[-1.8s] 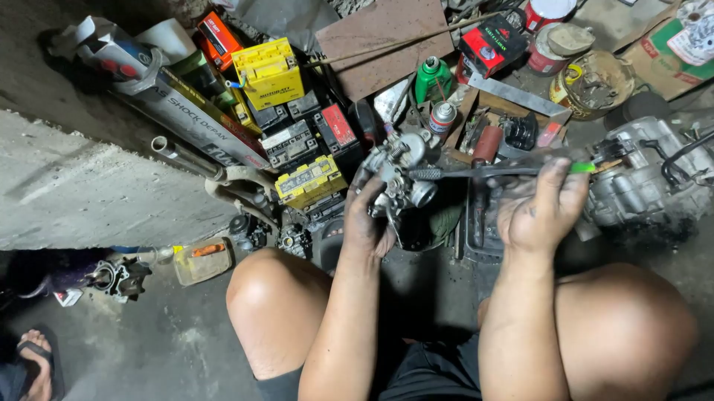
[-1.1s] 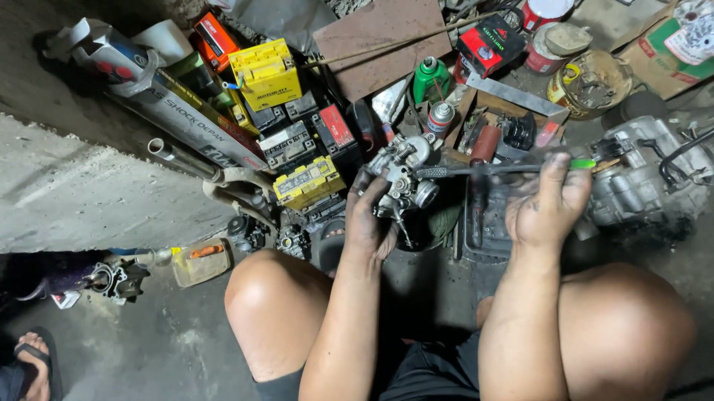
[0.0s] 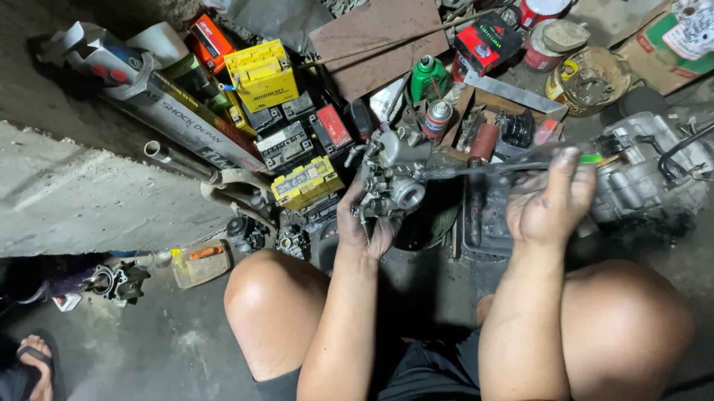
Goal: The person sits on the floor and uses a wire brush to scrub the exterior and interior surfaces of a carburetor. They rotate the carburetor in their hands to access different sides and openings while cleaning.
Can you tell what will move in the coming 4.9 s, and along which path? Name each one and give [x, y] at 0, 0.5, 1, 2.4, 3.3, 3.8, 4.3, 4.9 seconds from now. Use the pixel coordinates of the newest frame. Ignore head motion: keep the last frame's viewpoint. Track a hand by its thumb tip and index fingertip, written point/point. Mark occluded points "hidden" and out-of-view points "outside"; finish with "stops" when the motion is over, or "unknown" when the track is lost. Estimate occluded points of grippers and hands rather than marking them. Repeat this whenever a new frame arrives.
silver metal carburetor: [392, 178] [393, 180] [393, 181] [386, 176] [382, 177] [369, 160] [400, 173] [395, 170]
wire brush with green-tipped handle: [510, 167] [513, 166] [499, 169] [494, 176] [505, 170] [497, 161] [445, 171] [456, 172]
left hand: [367, 177]/[385, 148] [372, 185]/[390, 166] [370, 185]/[390, 165] [360, 182]/[380, 176] [364, 176]/[385, 172] [356, 165]/[345, 163] [397, 182]/[364, 174] [402, 185]/[367, 171]
right hand: [572, 153]/[565, 150] [576, 157]/[565, 159] [560, 158]/[556, 149] [557, 163]/[552, 155] [568, 163]/[571, 152] [553, 149]/[553, 148] [445, 184]/[448, 161] [452, 174]/[450, 165]

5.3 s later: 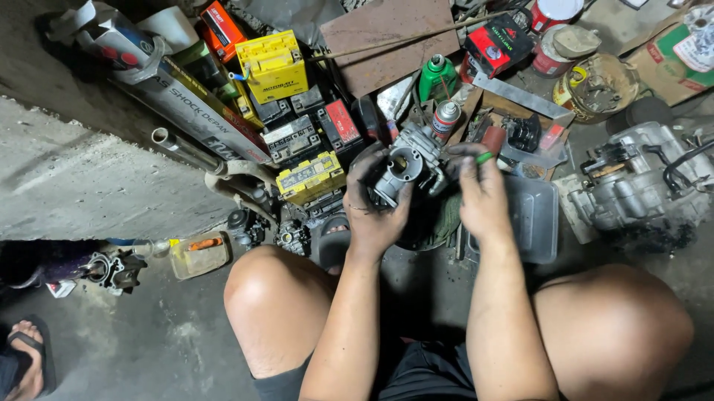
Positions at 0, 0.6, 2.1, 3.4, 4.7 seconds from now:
silver metal carburetor: [406, 167] [443, 169] [391, 164] [360, 147] [383, 151]
wire brush with green-tipped handle: [474, 163] [486, 165] [537, 168] [422, 183] [481, 150]
left hand: [409, 178]/[380, 160] [438, 194]/[421, 145] [343, 149]/[380, 145] [323, 164]/[340, 157] [373, 172]/[350, 137]
right hand: [470, 158]/[453, 150] [462, 161]/[460, 156] [556, 168]/[531, 166] [428, 184]/[423, 183] [533, 156]/[527, 150]

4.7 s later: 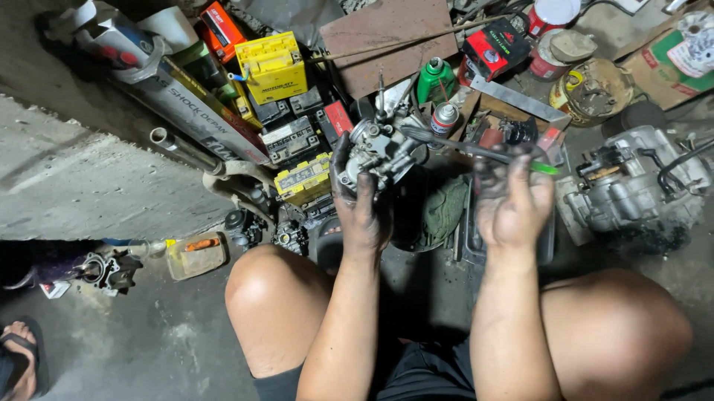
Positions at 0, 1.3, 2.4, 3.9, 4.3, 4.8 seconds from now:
silver metal carburetor: [380, 151] [380, 150] [402, 155] [426, 196] stops
wire brush with green-tipped handle: [477, 150] [494, 156] [500, 169] [497, 177] [488, 180] [485, 179]
left hand: [371, 172]/[348, 138] [380, 173]/[341, 139] [384, 169]/[364, 139] [388, 156]/[373, 162] [401, 162]/[382, 164] [396, 167]/[390, 164]
right hand: [528, 156]/[522, 151] [546, 161]/[539, 158] [542, 164]/[536, 161] [540, 160]/[547, 155] [522, 158]/[529, 156] [518, 166]/[527, 155]

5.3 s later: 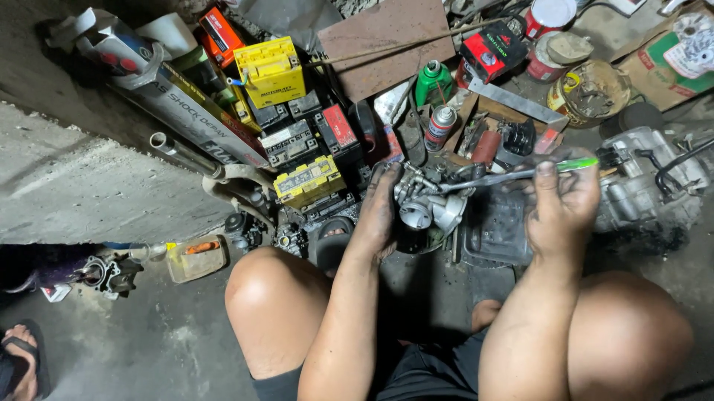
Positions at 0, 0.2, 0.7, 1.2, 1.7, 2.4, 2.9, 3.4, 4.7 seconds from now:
silver metal carburetor: [427, 200] [430, 201] [427, 197] [426, 196] [428, 179] [373, 166] [371, 161] [373, 163] [398, 180]
wire brush with green-tipped handle: [509, 176] [497, 180] [496, 178] [496, 179] [505, 175] [477, 183] [505, 174] [475, 182] [490, 179]
left hand: [391, 171]/[391, 165] [391, 173]/[405, 165] [389, 166]/[415, 168] [387, 172]/[410, 175] [395, 189]/[407, 173] [356, 175]/[368, 164] [351, 172]/[365, 150] [345, 171]/[365, 155] [369, 166]/[423, 163]
right hand: [543, 166]/[556, 154] [532, 171]/[542, 156] [529, 170]/[541, 156] [531, 169]/[541, 157] [526, 169]/[545, 163] [501, 173]/[514, 174] [543, 167]/[562, 158] [521, 165]/[529, 160] [537, 163]/[545, 159]

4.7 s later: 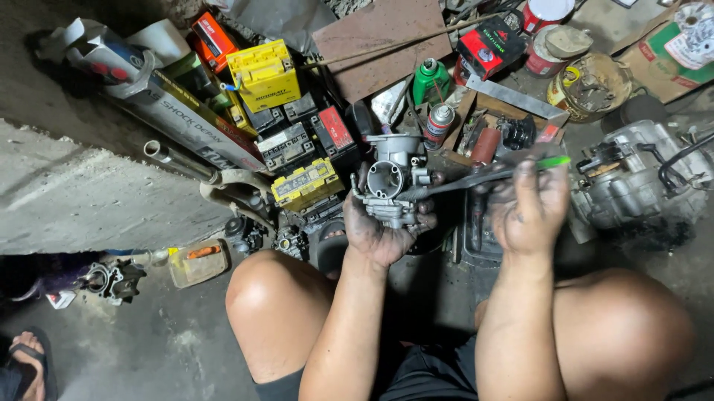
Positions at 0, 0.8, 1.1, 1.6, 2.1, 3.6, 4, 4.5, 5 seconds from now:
wire brush with green-tipped handle: [484, 177] [505, 178] [496, 171] [492, 175] [506, 178] [497, 174] [507, 172] [521, 169] [515, 175]
left hand: [363, 167]/[416, 162] [360, 162]/[410, 149] [333, 172]/[400, 164] [366, 169]/[408, 177] [366, 176]/[395, 163] [366, 174]/[398, 163] [368, 173]/[399, 161] [372, 176]/[402, 164] [380, 181]/[412, 174]
right hand: [531, 161]/[539, 156] [543, 162]/[557, 152] [539, 160]/[548, 151] [537, 160]/[545, 159] [543, 167]/[562, 165] [535, 171]/[556, 164] [546, 168]/[562, 164] [568, 168]/[585, 161] [564, 169]/[577, 160]

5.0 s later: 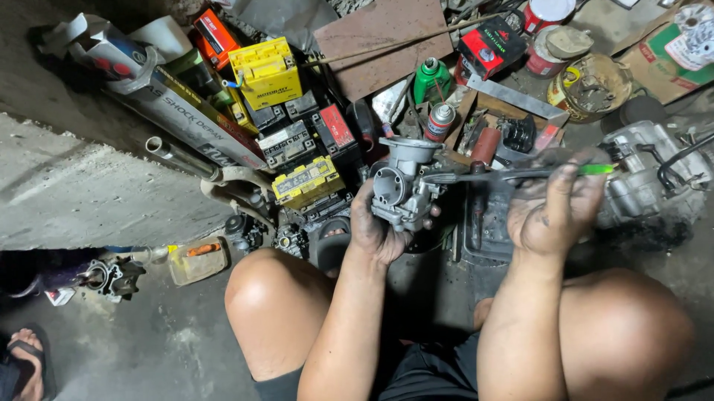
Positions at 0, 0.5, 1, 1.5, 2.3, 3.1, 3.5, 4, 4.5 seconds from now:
silver metal carburetor: [405, 184] [405, 186] [406, 189] [406, 190] [414, 191] [404, 175] [427, 183] [409, 176] [406, 176]
wire brush with green-tipped handle: [517, 174] [522, 168] [524, 168] [510, 169] [507, 177] [512, 168] [496, 175] [517, 176] [506, 175]
left hand: [381, 180]/[413, 173] [378, 181]/[414, 179] [379, 181]/[417, 175] [381, 184]/[423, 175] [386, 184]/[426, 183] [389, 181]/[388, 159] [419, 200]/[403, 162] [404, 188]/[384, 158] [409, 185]/[380, 151]
right hand: [565, 169]/[579, 160] [569, 161]/[584, 157] [573, 163]/[590, 155] [557, 161]/[569, 150] [551, 167]/[568, 158] [557, 159]/[568, 156] [539, 165]/[552, 156] [559, 166]/[574, 157] [543, 175]/[563, 169]

